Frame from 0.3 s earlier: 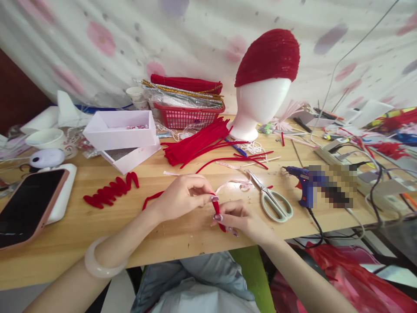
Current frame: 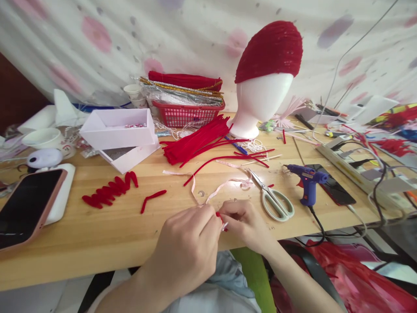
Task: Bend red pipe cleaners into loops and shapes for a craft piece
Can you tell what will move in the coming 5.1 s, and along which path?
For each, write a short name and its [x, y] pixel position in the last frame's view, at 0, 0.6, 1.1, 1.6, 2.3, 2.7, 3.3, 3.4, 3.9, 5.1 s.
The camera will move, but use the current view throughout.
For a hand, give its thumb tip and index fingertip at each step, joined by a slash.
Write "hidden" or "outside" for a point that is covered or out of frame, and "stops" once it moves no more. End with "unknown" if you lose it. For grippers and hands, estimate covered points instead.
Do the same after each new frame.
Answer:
short bent red pipe cleaner: [220, 218] [212, 211] [207, 211] [201, 202] [205, 201] [188, 205] [143, 199] [142, 200] [194, 208] [167, 205]
left hand: [214, 222]/[218, 235] [200, 203]/[204, 210] [195, 210]/[200, 219] [194, 189]/[194, 200] [150, 184]/[158, 185] [172, 224]/[174, 215] [128, 207]/[130, 201] [126, 202]/[126, 197] [175, 218]/[180, 212] [147, 211]/[148, 212]
right hand: [218, 218]/[225, 232] [215, 209]/[215, 225] [209, 212]/[215, 228] [214, 198]/[204, 226] [208, 204]/[204, 218] [186, 205]/[182, 221] [202, 200]/[189, 194] [212, 197]/[199, 189] [193, 207]/[190, 220] [203, 207]/[199, 216]

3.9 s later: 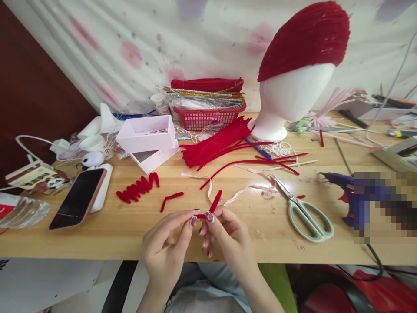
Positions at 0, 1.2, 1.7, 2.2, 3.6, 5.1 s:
short bent red pipe cleaner: [210, 212] [184, 206] [164, 200] [164, 194] stops
long red pipe cleaner: [246, 162] [246, 162] [246, 162] [246, 162] [295, 110] [317, 220]
left hand: [190, 222]/[195, 217] [166, 211]/[166, 212] [151, 203]/[150, 201] [188, 201]/[192, 199] [216, 206]/[223, 198] [271, 262]/[261, 238]
right hand: [207, 213]/[204, 225] [218, 215]/[214, 222] unknown

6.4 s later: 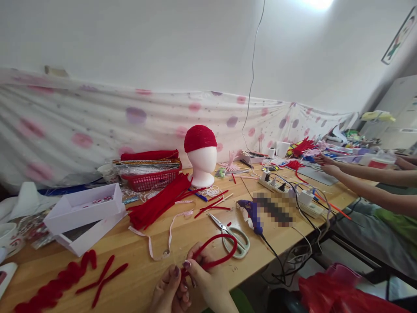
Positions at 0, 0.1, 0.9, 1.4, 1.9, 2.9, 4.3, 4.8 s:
long red pipe cleaner: [235, 241] [235, 242] [233, 237] [234, 233] [231, 232] [234, 240] [221, 227] [203, 252]
left hand: [179, 267]/[181, 276] [181, 269]/[181, 280] [185, 281]/[186, 280] [186, 274]/[189, 281] [185, 272]/[185, 277] [185, 274]/[188, 286] [172, 273]/[176, 296] [176, 276]/[180, 300]
right hand: [185, 258]/[187, 263] [184, 257]/[186, 262] [188, 265]/[192, 269] [186, 261]/[192, 266] [183, 257]/[190, 265] [185, 261]/[191, 270] [222, 231]/[222, 226] [221, 230]/[219, 226]

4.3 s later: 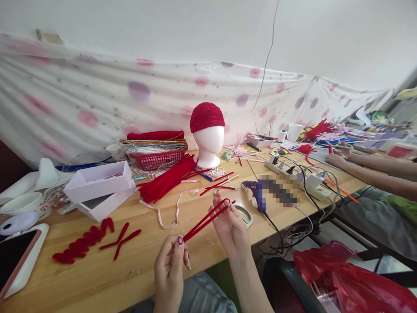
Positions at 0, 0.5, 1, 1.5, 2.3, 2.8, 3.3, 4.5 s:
long red pipe cleaner: [227, 202] [209, 222] [209, 221] [203, 219] [207, 219] [205, 221] [206, 221] [200, 219]
left hand: [181, 238]/[184, 255] [185, 240]/[188, 258] [185, 239]/[188, 255] [180, 235]/[184, 253] [186, 239]/[190, 254] [188, 238]/[193, 250] [188, 237]/[193, 250] [179, 237]/[181, 238]
right hand: [228, 205]/[227, 201] [227, 205]/[225, 202] [230, 202]/[222, 198] [225, 199]/[216, 197] [223, 200]/[215, 198] [225, 195]/[221, 199] [226, 194]/[224, 197] [222, 197]/[220, 199]

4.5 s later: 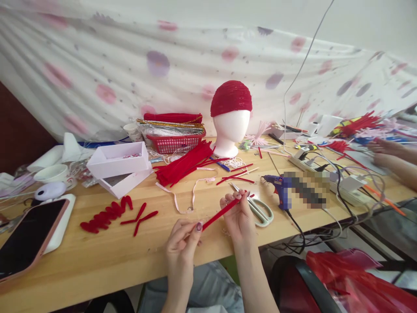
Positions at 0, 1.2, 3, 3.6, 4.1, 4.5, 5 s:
long red pipe cleaner: [222, 212] [204, 207] [220, 217] [220, 210] [191, 215] [200, 211] [202, 212]
cut red pipe cleaner half: hidden hidden hidden hidden [186, 197] [195, 192] [215, 207]
pale green scissors: [257, 207] [250, 203] hidden [235, 220] [253, 196] [244, 202] [243, 200]
left hand: [199, 227]/[201, 229] [206, 206]/[207, 208] [212, 221]/[220, 220] [216, 214]/[221, 219] [192, 201]/[192, 203] [203, 193]/[207, 194] [204, 202]/[212, 208]
right hand: [248, 191]/[244, 193] [247, 207]/[249, 202] unknown

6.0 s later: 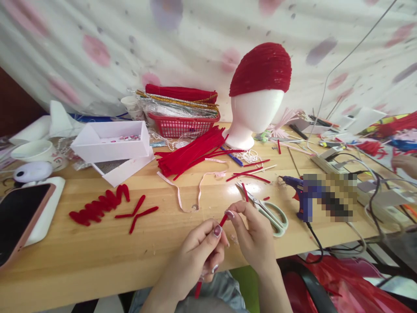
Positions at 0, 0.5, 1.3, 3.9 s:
long red pipe cleaner: [214, 239] [210, 248] [206, 244] [210, 233]
left hand: [222, 225]/[224, 244] [224, 224]/[224, 243] [216, 229]/[218, 252] [213, 221]/[217, 243]
right hand: [230, 210]/[228, 217] [236, 211]/[229, 219] [231, 219]/[233, 233] [257, 232]/[264, 207]

